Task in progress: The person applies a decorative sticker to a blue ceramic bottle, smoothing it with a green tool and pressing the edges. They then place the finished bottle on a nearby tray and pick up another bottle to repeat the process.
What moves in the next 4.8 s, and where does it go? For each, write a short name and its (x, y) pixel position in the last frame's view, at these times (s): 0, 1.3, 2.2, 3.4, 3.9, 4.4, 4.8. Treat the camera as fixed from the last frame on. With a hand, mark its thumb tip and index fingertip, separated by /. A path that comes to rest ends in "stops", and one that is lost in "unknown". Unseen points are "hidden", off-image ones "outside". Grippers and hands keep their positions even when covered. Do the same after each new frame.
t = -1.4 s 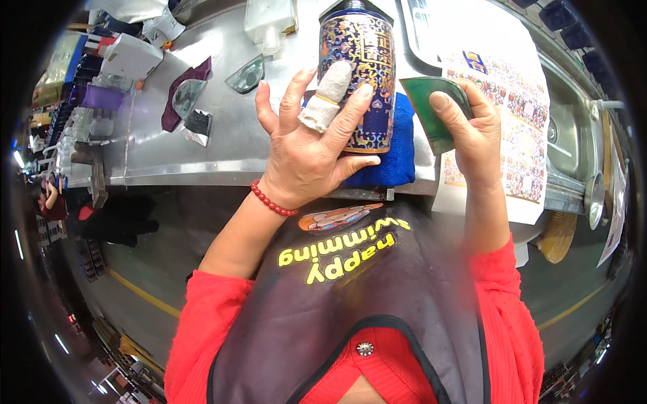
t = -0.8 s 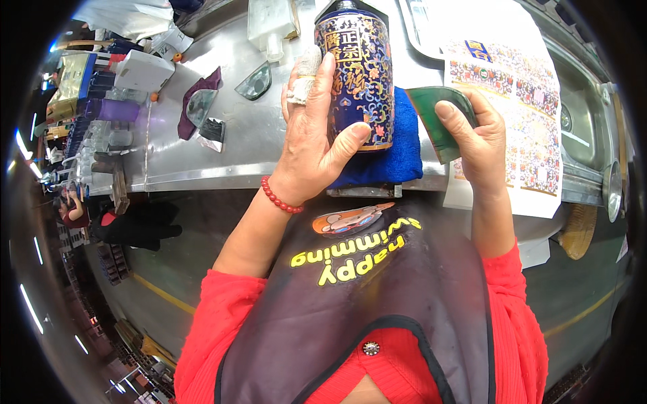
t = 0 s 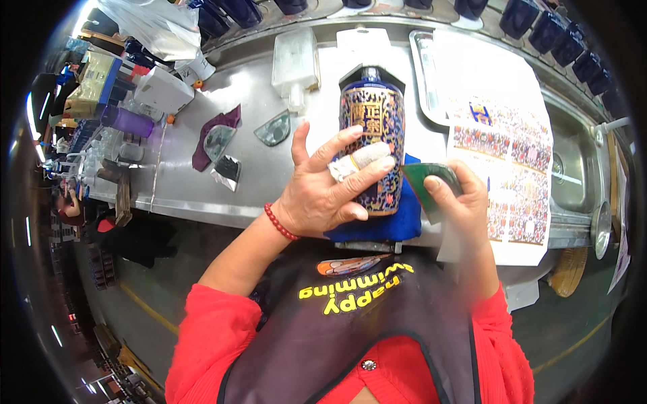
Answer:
green scraper tool: (430, 187) (421, 142) hidden (420, 159) (419, 158) (417, 151) (419, 159)
left hand: (372, 214)/(385, 164) (377, 219)/(340, 145) (373, 172)/(356, 103) (390, 218)/(367, 140) (394, 218)/(366, 135) (397, 214)/(365, 134) (388, 221)/(358, 135)
right hand: (426, 180)/(428, 180) (422, 149)/(427, 137) (418, 139)/(384, 102) (420, 180)/(388, 143) (418, 179)/(385, 142) (416, 173)/(381, 136) (416, 180)/(381, 141)

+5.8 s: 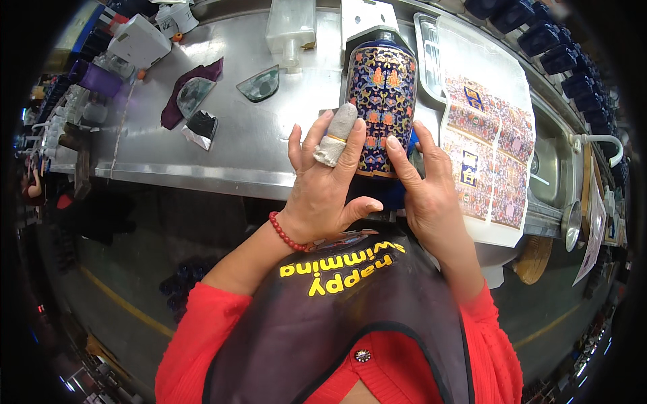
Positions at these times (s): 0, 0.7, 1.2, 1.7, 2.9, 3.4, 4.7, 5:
green scraper tool: (417, 162) (414, 177) (417, 183) (416, 186) (386, 204) (388, 204) (413, 189) (415, 190)
left hand: (386, 213)/(361, 121) (382, 218)/(359, 133) (364, 199)/(359, 154) (356, 201)/(364, 172) (351, 191)/(365, 180) (354, 188)/(368, 179) (349, 189)/(363, 174) (349, 188)/(364, 173)
right hand: (410, 178)/(385, 139) (406, 193)/(380, 165) (412, 197)/(382, 170) (410, 199)/(381, 173) (389, 222)/(386, 204) (395, 219)/(389, 203) (408, 206)/(384, 177) (407, 206)/(387, 176)

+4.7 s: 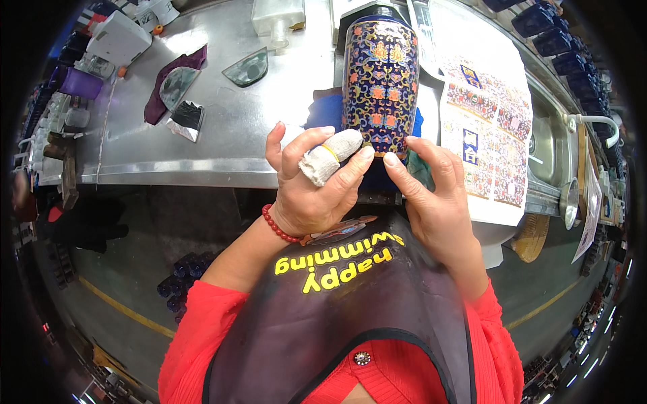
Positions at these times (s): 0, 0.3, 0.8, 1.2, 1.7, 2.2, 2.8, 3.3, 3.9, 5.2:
green scraper tool: (420, 170) (421, 170) (421, 170) (425, 172) (411, 197) (407, 197) (395, 195) (450, 184) (421, 168) (423, 166)
left hand: (351, 173)/(366, 156) (351, 171)/(367, 154) (350, 172)/(370, 155) (352, 173)/(369, 159) (360, 167)/(353, 136) (354, 158)/(349, 128) (351, 162)/(347, 131) (355, 157)/(345, 118) (370, 144)/(342, 85) (373, 145)/(346, 82)
right hand: (413, 187)/(389, 158) (413, 187)/(392, 157) (412, 185)/(390, 159) (422, 187)/(418, 156) (415, 194)/(416, 172) (412, 188)/(407, 172) (403, 185)/(401, 170) (439, 186)/(441, 162) (414, 182)/(386, 153) (413, 179)/(385, 149)

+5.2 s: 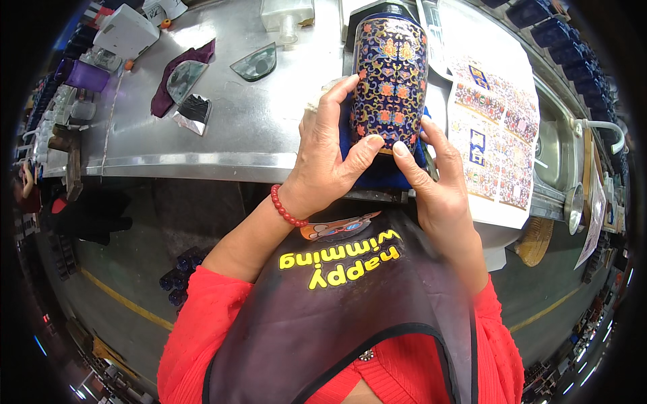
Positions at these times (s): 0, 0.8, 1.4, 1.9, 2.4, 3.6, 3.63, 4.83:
green scraper tool: (430, 165) (427, 160) (390, 87) hidden hidden hidden hidden hidden
left hand: (381, 142)/(355, 79) (387, 150)/(352, 79) (385, 154)/(350, 81) (381, 121)/(346, 58) (400, 79)/(384, 26) (408, 91)/(388, 26) (408, 92)/(388, 26) (396, 112)/(377, 42)
right hand: (420, 178)/(392, 146) (419, 176)/(394, 147) (397, 74)/(382, 49) (447, 89)/(421, 43) (440, 82)/(408, 33) (437, 84)/(409, 34) (436, 83)/(408, 34) (426, 114)/(400, 68)

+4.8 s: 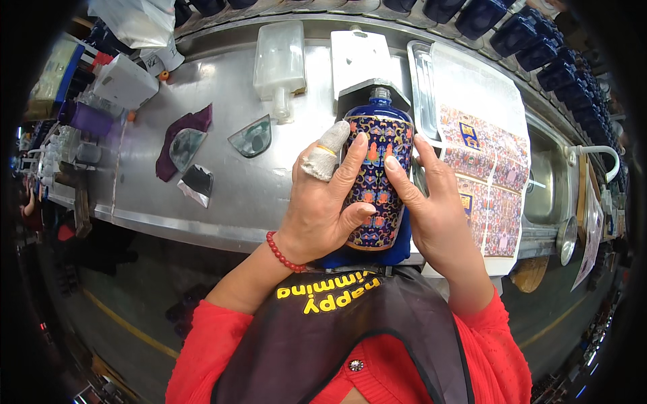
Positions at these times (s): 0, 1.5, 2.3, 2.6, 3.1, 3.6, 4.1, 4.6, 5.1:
green scraper tool: hidden hidden hidden hidden hidden (430, 202) (400, 235) (418, 189) (416, 191)
right hand: (409, 196)/(385, 160) (405, 228)/(381, 196) (390, 196)/(402, 144) (389, 199)/(396, 150) (404, 188)/(421, 142) (427, 202)/(431, 192) (397, 234)/(389, 220) (422, 180)/(420, 174) (418, 177)/(415, 174)

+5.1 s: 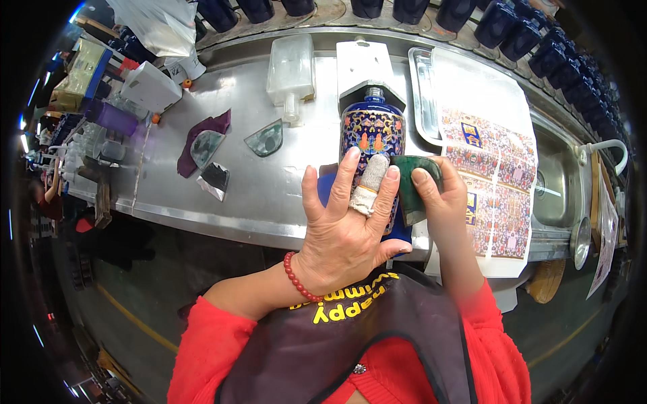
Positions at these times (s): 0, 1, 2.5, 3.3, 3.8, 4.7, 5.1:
blue ceramic bottle with floral decal: (372, 154) (375, 161) (373, 161) (370, 164) stops
green scraper tool: (414, 185) (413, 187) (412, 187) (416, 184) (369, 193) (377, 243) (415, 215)
left hand: (413, 247)/(391, 170) (395, 179)/(363, 116) (386, 179)/(373, 111) (386, 212)/(385, 152) (349, 226)/(338, 172) (359, 266)/(349, 203) (376, 276)/(375, 226)
right hand: (415, 170)/(414, 168) (412, 171)/(413, 170) (412, 172)/(412, 169) (417, 171)/(416, 167) (391, 201)/(376, 190) (392, 246)/(379, 243) (408, 220)/(412, 205)

